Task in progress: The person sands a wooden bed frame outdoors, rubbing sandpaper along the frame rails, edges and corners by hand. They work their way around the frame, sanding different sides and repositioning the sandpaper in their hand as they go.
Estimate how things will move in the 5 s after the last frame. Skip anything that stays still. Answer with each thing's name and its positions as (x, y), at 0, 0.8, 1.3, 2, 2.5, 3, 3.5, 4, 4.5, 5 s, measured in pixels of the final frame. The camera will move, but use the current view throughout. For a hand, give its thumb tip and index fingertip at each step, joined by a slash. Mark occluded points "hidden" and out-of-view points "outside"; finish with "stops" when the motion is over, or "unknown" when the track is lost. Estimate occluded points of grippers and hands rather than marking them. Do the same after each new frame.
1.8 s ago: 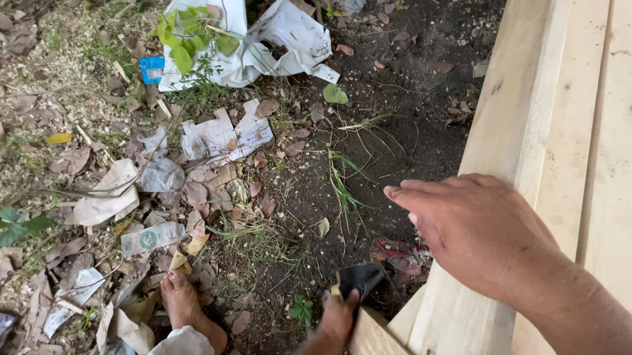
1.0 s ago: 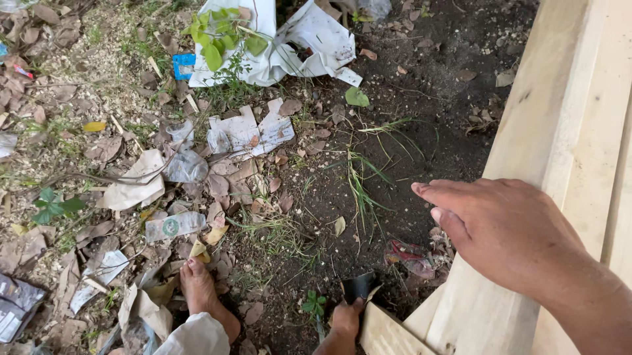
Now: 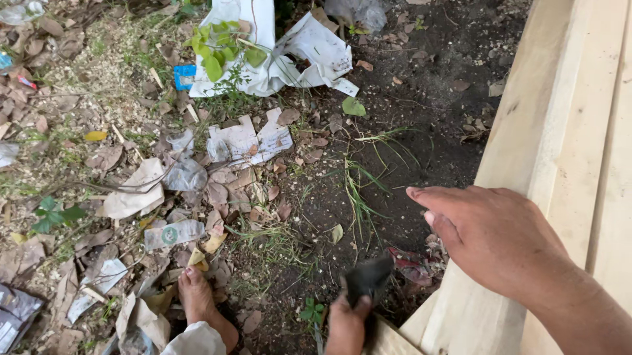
dark sandpaper sheets: (368, 278) (407, 296) (414, 297) (420, 293) (406, 292) (419, 299) (469, 319) (489, 323) (463, 314) (453, 309)
left hand: (370, 292)/(367, 279) (400, 334)/(411, 331) (414, 338)/(420, 330) (412, 336)/(422, 327) (400, 325)/(411, 322) (414, 340)/(423, 333) (428, 354)/(437, 348) outside outside/(429, 350) (419, 347)/(425, 342)

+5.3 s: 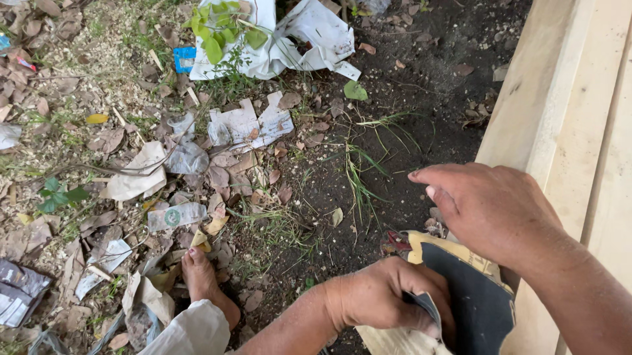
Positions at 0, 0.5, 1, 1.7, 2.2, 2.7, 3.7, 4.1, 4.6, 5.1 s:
dark sandpaper sheets: (466, 294) (452, 288) (428, 280) (359, 289) (362, 280) (359, 291) (367, 267) (365, 270) (365, 283) (371, 273)
left hand: (419, 330)/(424, 325) (408, 321)/(413, 315) (399, 311)/(404, 304) (373, 292)/(372, 292) (369, 278)/(373, 289) (365, 302)/(361, 305) (370, 282)/(362, 289) (367, 287)/(363, 287) (370, 301)/(368, 311) (377, 298)/(373, 297)
right hand: (438, 192)/(419, 177) (435, 193)/(420, 179) (440, 191)/(421, 179) (425, 203)/(421, 184) (427, 202)/(424, 183) (427, 199)/(423, 182) (434, 203)/(424, 186) (422, 231)/(402, 206) (426, 219)/(404, 196) (415, 203)/(395, 182)

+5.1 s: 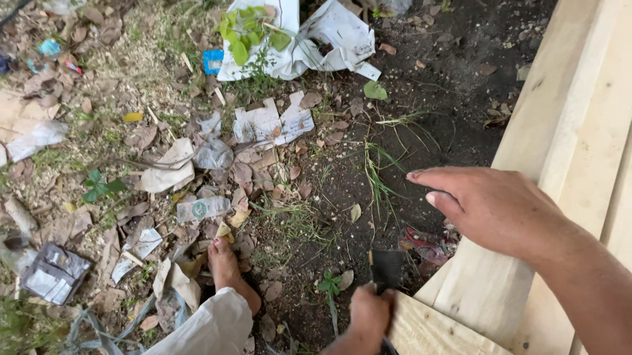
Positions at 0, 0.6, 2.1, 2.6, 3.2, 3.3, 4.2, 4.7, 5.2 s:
dark sandpaper sheets: (387, 269) (407, 260) (394, 243) (393, 246) (422, 219) (432, 227) (434, 248) (456, 242) (454, 212)
left hand: (393, 294)/(390, 293) (413, 291)/(412, 287) (420, 256)/(415, 266) (416, 258)/(413, 262) (433, 263)/(438, 278) (436, 265)/(441, 277) (448, 318)/(462, 270) (466, 308)/(476, 269) (471, 261)/(462, 255)
right hand: (433, 197)/(413, 176) (491, 252)/(499, 208) (504, 235)/(492, 253) (502, 234)/(490, 254) (505, 236)/(490, 254) (507, 236)/(490, 254) (609, 248)/(544, 227) (598, 255)/(569, 268) (592, 255)/(564, 266)

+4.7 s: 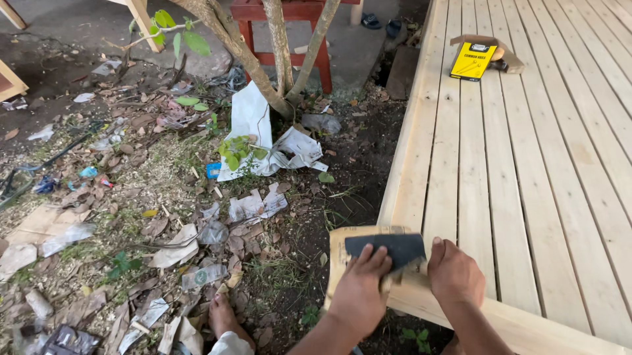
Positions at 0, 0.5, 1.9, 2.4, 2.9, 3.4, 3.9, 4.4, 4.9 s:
dark sandpaper sheets: (378, 254) (374, 236) (362, 272) (375, 281) (366, 252) (394, 252) (431, 236) (440, 254) (440, 254)
left hand: (384, 283)/(386, 261) (380, 255)/(379, 257) (312, 276)/(305, 291) (235, 291)/(225, 302) (298, 260)/(296, 264) (385, 242)/(384, 227) (420, 236)/(387, 202) (445, 201)/(427, 165) (475, 184)/(460, 153)
right hand: (440, 240)/(440, 257) (435, 240)/(435, 254) (393, 239)/(404, 217) (395, 236)/(400, 217) (398, 211)/(394, 205) (421, 228)/(412, 225) (443, 224)/(483, 207) (460, 184)/(481, 171) (497, 171)/(522, 166)

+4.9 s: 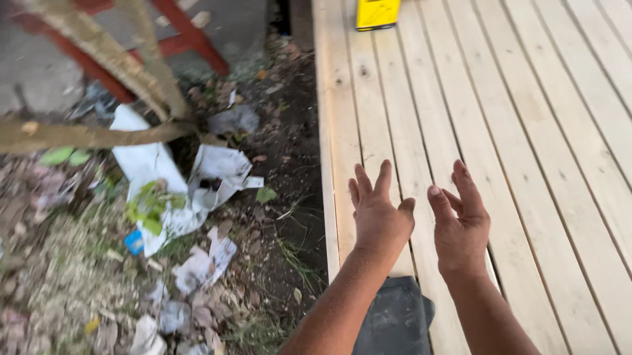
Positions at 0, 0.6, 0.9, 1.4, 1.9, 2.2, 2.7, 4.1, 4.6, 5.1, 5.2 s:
brown slatted wooden stool: hidden outside outside outside outside outside outside (137, 313) (100, 295) stops
left hand: (413, 205)/(386, 162) (485, 315)/(482, 247) outside outside outside outside outside (87, 267)/(83, 246) (187, 289)/(167, 244) outside outside
right hand: (432, 191)/(459, 165) (511, 320)/(564, 312) outside outside outside outside outside (168, 304)/(237, 302) (192, 298)/(239, 279) outside outside

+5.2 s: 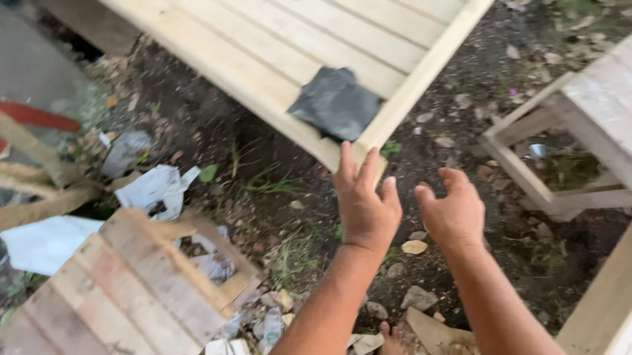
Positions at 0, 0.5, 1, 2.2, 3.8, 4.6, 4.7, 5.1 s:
paint-splattered wooden stool: (591, 123) (591, 123) (591, 123) (629, 130) hidden hidden hidden hidden
left hand: (390, 182)/(373, 149) (558, 146)/(551, 110) (600, 132)/(579, 88) (566, 52)/(526, 73) outside (455, 37)/(440, 17) (417, 42)/(400, 23) (337, 115)/(283, 84)
right hand: (419, 190)/(447, 170) (592, 158)/(631, 154) outside outside unknown

